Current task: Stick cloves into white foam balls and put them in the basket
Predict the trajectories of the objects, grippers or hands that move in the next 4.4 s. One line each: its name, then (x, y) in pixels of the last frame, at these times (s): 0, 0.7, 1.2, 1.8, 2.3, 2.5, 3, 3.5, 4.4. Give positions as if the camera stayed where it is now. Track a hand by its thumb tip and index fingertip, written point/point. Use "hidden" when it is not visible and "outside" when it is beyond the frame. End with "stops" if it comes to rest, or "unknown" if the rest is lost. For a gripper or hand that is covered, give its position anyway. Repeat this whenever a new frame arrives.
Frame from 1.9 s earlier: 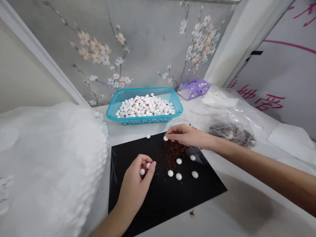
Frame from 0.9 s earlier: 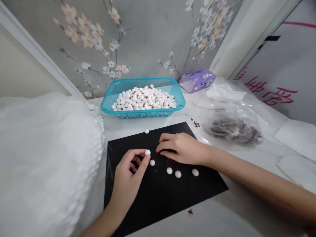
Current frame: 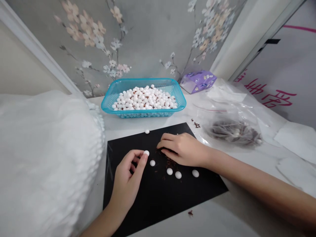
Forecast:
white foam ball: (146, 153) (154, 156) (154, 157) (155, 159) (155, 159) (153, 157) (134, 152) (115, 149) (119, 150)
white foam ball: hidden hidden hidden hidden hidden hidden (134, 188) (130, 197) hidden
left hand: (147, 155)/(147, 159) (153, 161)/(153, 159) (154, 162)/(155, 161) (154, 162)/(156, 161) (154, 162)/(156, 164) (153, 160)/(154, 160) (132, 153)/(136, 151) (116, 150)/(120, 151) (118, 150)/(124, 151)
right hand: (164, 151)/(159, 150) (161, 149)/(158, 150) (161, 154)/(156, 154) (159, 163)/(156, 156) (159, 164)/(155, 159) (157, 161)/(153, 155) (154, 166)/(152, 161) (128, 200)/(133, 193) (146, 131)/(143, 130)

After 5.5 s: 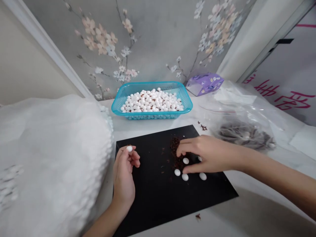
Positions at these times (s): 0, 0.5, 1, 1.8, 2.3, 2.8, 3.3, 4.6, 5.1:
white foam ball: (177, 172) (177, 172) (177, 172) (172, 92) hidden hidden hidden hidden hidden
white foam ball: (186, 161) (191, 176) hidden hidden hidden hidden hidden hidden hidden
white foam ball: (203, 176) (203, 176) (203, 176) (203, 176) (203, 176) (203, 159) (170, 89) hidden hidden
left hand: (130, 149)/(135, 150) (130, 149)/(136, 150) (131, 149)/(138, 151) (131, 150)/(138, 151) (133, 149)/(139, 151) (133, 149)/(139, 151) (133, 149)/(139, 151) (131, 158)/(144, 160) unknown
right hand: (185, 168)/(182, 160) (192, 178)/(183, 175) (188, 173)/(183, 175) (175, 101)/(171, 99) (200, 169)/(197, 166) (206, 157)/(206, 163) (171, 95)/(167, 89) (103, 114)/(98, 105) (22, 212)/(28, 198)

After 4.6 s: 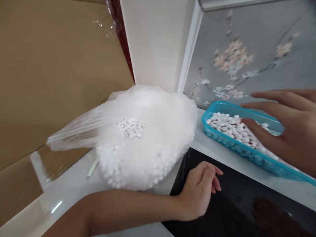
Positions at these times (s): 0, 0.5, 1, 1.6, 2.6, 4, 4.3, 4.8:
white foam ball: hidden hidden hidden hidden (206, 181) (239, 180) (241, 180) (241, 182)
right hand: (234, 118)/(224, 106) (133, 138)/(135, 133) (143, 134)/(144, 128) (161, 129)/(167, 131) (203, 178)/(198, 168) (260, 221)/(264, 236) (265, 192)/(262, 196) (255, 189)/(252, 193)

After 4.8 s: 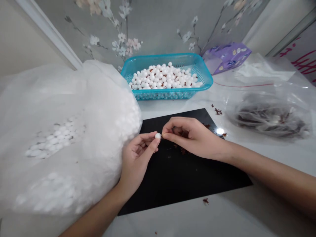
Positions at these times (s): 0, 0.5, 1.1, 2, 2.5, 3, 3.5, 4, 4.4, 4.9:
white foam ball: hidden hidden hidden hidden hidden hidden (179, 144) (172, 150) (163, 142) (164, 143)
right hand: (164, 136)/(165, 139) (163, 137)/(168, 139) (163, 140)/(167, 141) (96, 176)/(98, 176) (49, 183)/(47, 194) (57, 142)/(63, 146) (186, 147)/(181, 144) (185, 151)/(175, 144) (184, 145)/(178, 147) (186, 145)/(178, 147)

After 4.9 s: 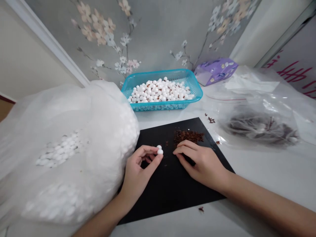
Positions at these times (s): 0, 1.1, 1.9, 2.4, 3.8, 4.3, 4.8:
white foam ball: (160, 152) (164, 153) (174, 159) (174, 162) hidden (158, 163) (159, 160)
left hand: (161, 156)/(159, 153) (167, 156)/(167, 152) (173, 160)/(176, 154) (174, 163)/(177, 156) unknown
right hand: (181, 154)/(174, 155) (189, 158)/(192, 165) (185, 161)/(195, 163) (184, 164)/(193, 166) (70, 177)/(67, 184) (85, 143)/(83, 142) (188, 173)/(179, 167)

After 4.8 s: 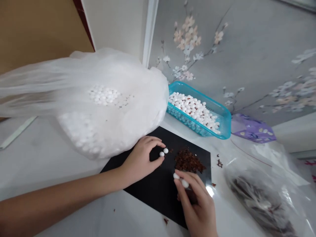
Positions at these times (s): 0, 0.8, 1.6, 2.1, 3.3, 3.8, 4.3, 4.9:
white foam ball: (176, 176) (175, 172) (171, 163) (171, 163) (172, 165) (172, 166) (174, 168) (175, 171)
white foam ball: (185, 184) (184, 179) (181, 178) stops
left hand: (162, 155)/(166, 149) (175, 174)/(179, 170) (172, 167)/(171, 164) (173, 166)/(171, 164) (174, 167)/(172, 166) (173, 168)/(172, 167) (174, 171)/(175, 170) (176, 173)/(177, 170)
right hand: (178, 181)/(175, 171) (177, 183)/(175, 169) (182, 176)/(184, 173) (178, 175)/(182, 173) (181, 171)/(181, 174) (183, 170)/(181, 176) (182, 173)/(180, 179) (183, 175)/(181, 180)

